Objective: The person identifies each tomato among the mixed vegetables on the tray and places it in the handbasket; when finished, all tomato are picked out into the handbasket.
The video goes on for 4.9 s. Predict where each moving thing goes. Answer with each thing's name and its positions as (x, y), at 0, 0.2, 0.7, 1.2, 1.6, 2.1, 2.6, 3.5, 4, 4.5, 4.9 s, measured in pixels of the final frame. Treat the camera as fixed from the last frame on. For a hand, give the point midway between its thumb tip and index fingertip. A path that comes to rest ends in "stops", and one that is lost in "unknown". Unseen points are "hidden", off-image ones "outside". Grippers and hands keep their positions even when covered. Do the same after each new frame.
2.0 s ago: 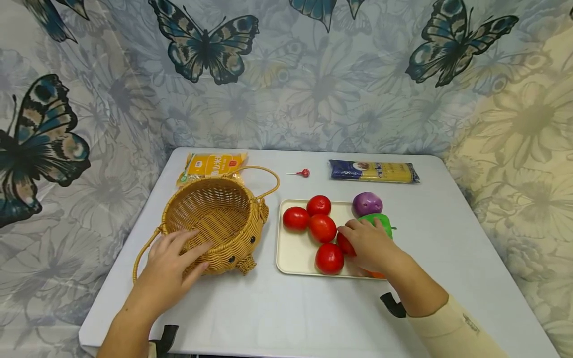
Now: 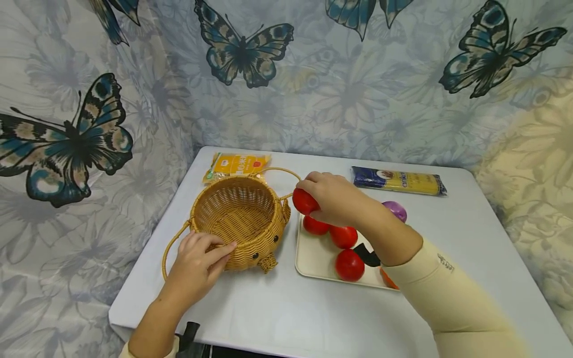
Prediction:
red tomato: (306, 200) (291, 195) (253, 199) (253, 215) (259, 227) stops
red tomato: (316, 224) (316, 224) (316, 224) (316, 224) (316, 224) (316, 224) (314, 223) (312, 223) (313, 216) (314, 201) (298, 193)
right hand: (312, 203) (297, 198) (259, 202) (257, 213) (270, 204) (302, 206) (313, 218) (317, 225) (319, 217) (319, 203) (302, 195)

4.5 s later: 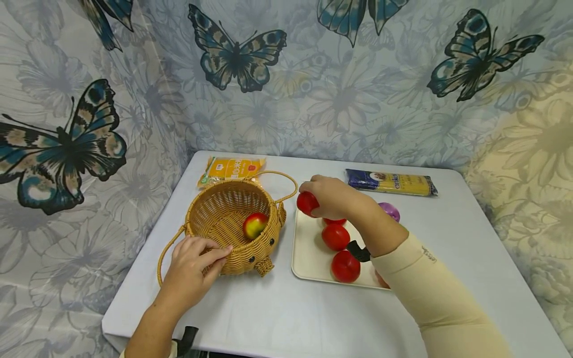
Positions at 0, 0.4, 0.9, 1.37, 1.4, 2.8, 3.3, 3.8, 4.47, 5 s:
red tomato: (309, 203) (293, 195) (256, 197) (247, 214) (246, 215) (224, 243) stops
red tomato: (335, 219) (335, 219) (335, 219) (335, 219) (335, 219) (335, 219) (337, 213) (337, 211) (326, 203) (308, 193)
right hand: (313, 205) (297, 197) (261, 200) (251, 216) (251, 218) (330, 206) (335, 213) (338, 212) (327, 204) (302, 196)

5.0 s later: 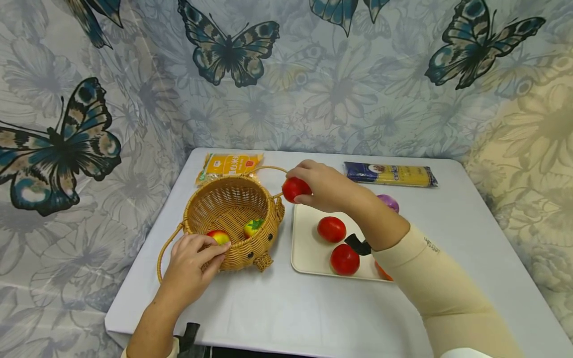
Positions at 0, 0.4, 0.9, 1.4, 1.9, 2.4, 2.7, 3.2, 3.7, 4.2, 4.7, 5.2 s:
red tomato: (296, 189) (268, 193) (248, 210) (249, 216) (215, 222) stops
red tomato: (331, 229) (331, 229) (331, 229) (331, 229) (331, 229) (331, 229) (329, 228) (329, 228) (329, 222) (319, 206) (290, 195) (259, 197)
right hand: (298, 190) (270, 195) (249, 213) (249, 216) (264, 213) (306, 215) (320, 222) (330, 231) (333, 225) (322, 208) (292, 196) (259, 198)

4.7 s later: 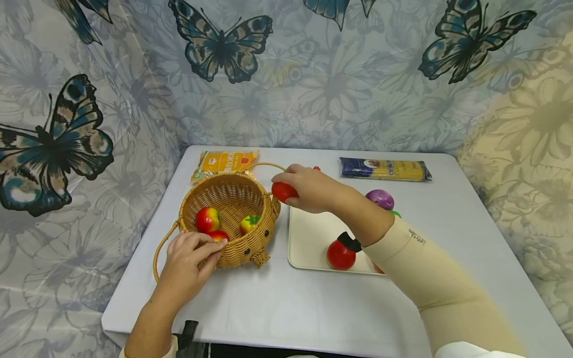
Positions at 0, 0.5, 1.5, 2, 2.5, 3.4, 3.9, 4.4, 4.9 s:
red tomato: (285, 191) (253, 194) (238, 209) stops
red tomato: (341, 255) (341, 255) (341, 255) (341, 255) (341, 255) (339, 256) (337, 254) (327, 236) (308, 211)
right hand: (287, 192) (254, 195) (252, 208) (286, 214) (320, 235) (336, 257) (335, 256) (324, 238) (297, 212)

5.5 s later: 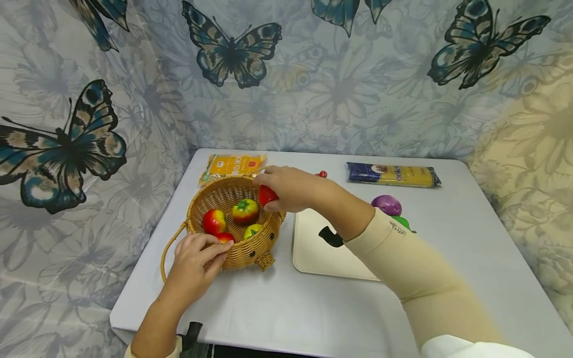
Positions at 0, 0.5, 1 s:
red tomato: (269, 196) (249, 206) (245, 210)
right hand: (265, 198) (248, 207) (246, 211)

